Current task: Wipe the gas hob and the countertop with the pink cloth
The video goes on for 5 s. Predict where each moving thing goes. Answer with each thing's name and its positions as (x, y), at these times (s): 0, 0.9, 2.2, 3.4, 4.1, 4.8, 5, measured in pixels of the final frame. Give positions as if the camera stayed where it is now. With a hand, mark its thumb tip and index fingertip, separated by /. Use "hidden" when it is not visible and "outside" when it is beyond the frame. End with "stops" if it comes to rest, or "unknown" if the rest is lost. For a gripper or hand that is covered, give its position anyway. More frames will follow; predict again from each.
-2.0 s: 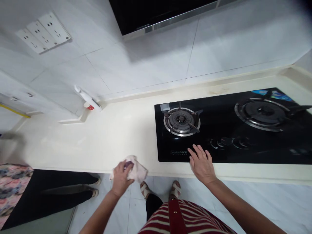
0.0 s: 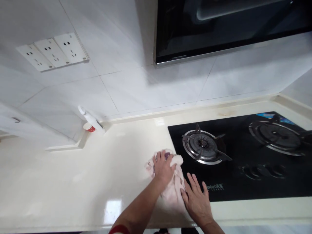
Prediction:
pink cloth with purple print: (170, 175) (154, 181) (142, 181) (162, 159) (168, 178) (169, 170) (165, 186)
left hand: (175, 165)/(172, 155) (153, 171)/(152, 163) (142, 169)/(139, 158) (162, 151)/(164, 141) (179, 199)/(176, 178) (182, 178)/(178, 169) (178, 202)/(175, 191)

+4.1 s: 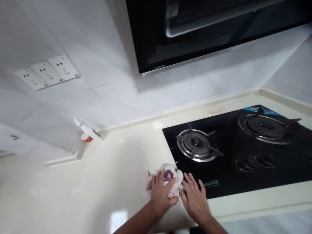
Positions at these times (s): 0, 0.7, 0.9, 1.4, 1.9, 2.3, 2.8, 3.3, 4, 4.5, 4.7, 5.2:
pink cloth with purple print: (166, 180) (166, 172) (164, 189) (163, 155) (146, 184) (113, 197) (166, 183) (161, 157) (126, 190) (147, 186) (167, 174) (166, 174)
left hand: (178, 200)/(174, 179) (179, 179)/(175, 170) (177, 203)/(174, 192) (169, 155)/(166, 146) (150, 188)/(148, 176) (115, 197)/(113, 188) (180, 197)/(177, 181) (167, 159)/(166, 150) (126, 191)/(126, 180) (150, 187)/(149, 175) (175, 178)/(173, 166) (154, 189)/(154, 176)
right hand: (182, 191)/(180, 181) (183, 190)/(180, 180) (184, 191)/(182, 182) (182, 189)/(180, 178) (183, 191)/(180, 178) (182, 191)/(179, 178) (185, 192)/(181, 177) (183, 189)/(179, 176) (183, 189)/(179, 175) (181, 188)/(179, 175) (180, 188)/(180, 176) (170, 182)/(171, 169)

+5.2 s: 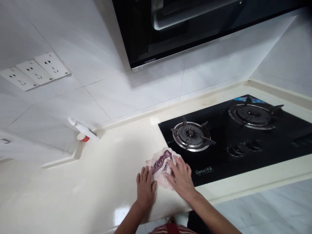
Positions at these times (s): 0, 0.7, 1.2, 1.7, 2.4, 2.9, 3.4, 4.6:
pink cloth with purple print: (163, 166) (187, 171) (169, 152) (216, 159) (228, 162) (222, 168) (218, 164) (217, 138)
right hand: (167, 173)/(168, 161) (191, 184)/(187, 177) (162, 161)/(163, 153) (211, 163)/(213, 163) (227, 168)/(227, 167) (215, 173)/(216, 164) (218, 145)/(215, 142) (210, 131)/(209, 121)

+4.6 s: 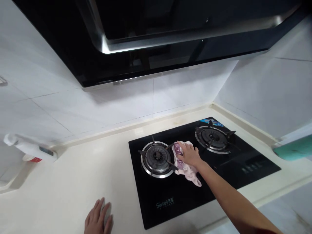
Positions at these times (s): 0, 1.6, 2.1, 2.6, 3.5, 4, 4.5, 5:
pink cloth with purple print: (184, 162) (182, 171) (180, 188) (236, 192) (298, 202) (234, 176) (221, 160) (210, 160)
right hand: (179, 154)/(179, 143) (182, 161)/(182, 153) (181, 179)/(180, 168) (241, 181)/(247, 180) (302, 195)/outside (229, 172)/(227, 163) (209, 159)/(201, 153) (220, 179)/(212, 177)

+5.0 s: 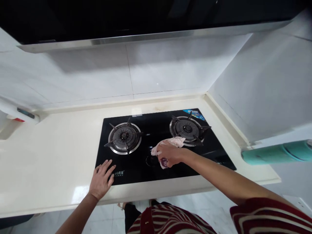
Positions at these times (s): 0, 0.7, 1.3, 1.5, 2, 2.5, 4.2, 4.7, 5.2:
pink cloth with purple print: (167, 149) (165, 139) (156, 144) (149, 148) (143, 146) (165, 141) (214, 198) (227, 170) (211, 163)
right hand: (167, 165)/(161, 163) (156, 133)/(158, 130) (146, 152)/(145, 148) (144, 163)/(141, 160) (139, 163)/(136, 157) (163, 154)/(159, 150) (203, 180)/(203, 176) (242, 153)/(237, 153) (207, 149)/(214, 144)

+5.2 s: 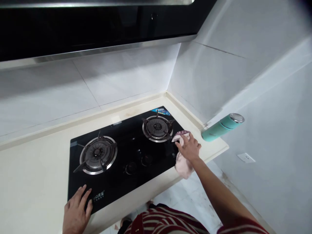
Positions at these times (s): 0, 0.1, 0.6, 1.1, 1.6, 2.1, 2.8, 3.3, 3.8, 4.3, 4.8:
pink cloth with purple print: (183, 153) (182, 144) (168, 171) (198, 152) (180, 151) (168, 155) (146, 186) (141, 202) (123, 206) (131, 198) (122, 223)
right hand: (177, 142)/(181, 135) (176, 136)/(179, 130) (165, 163)/(165, 159) (199, 143)/(199, 140) (179, 159)/(180, 148) (159, 168)/(155, 164) (147, 177)/(149, 179) (144, 189)/(146, 192) (122, 206)/(123, 208) (127, 197)/(129, 189) (130, 200)/(131, 199)

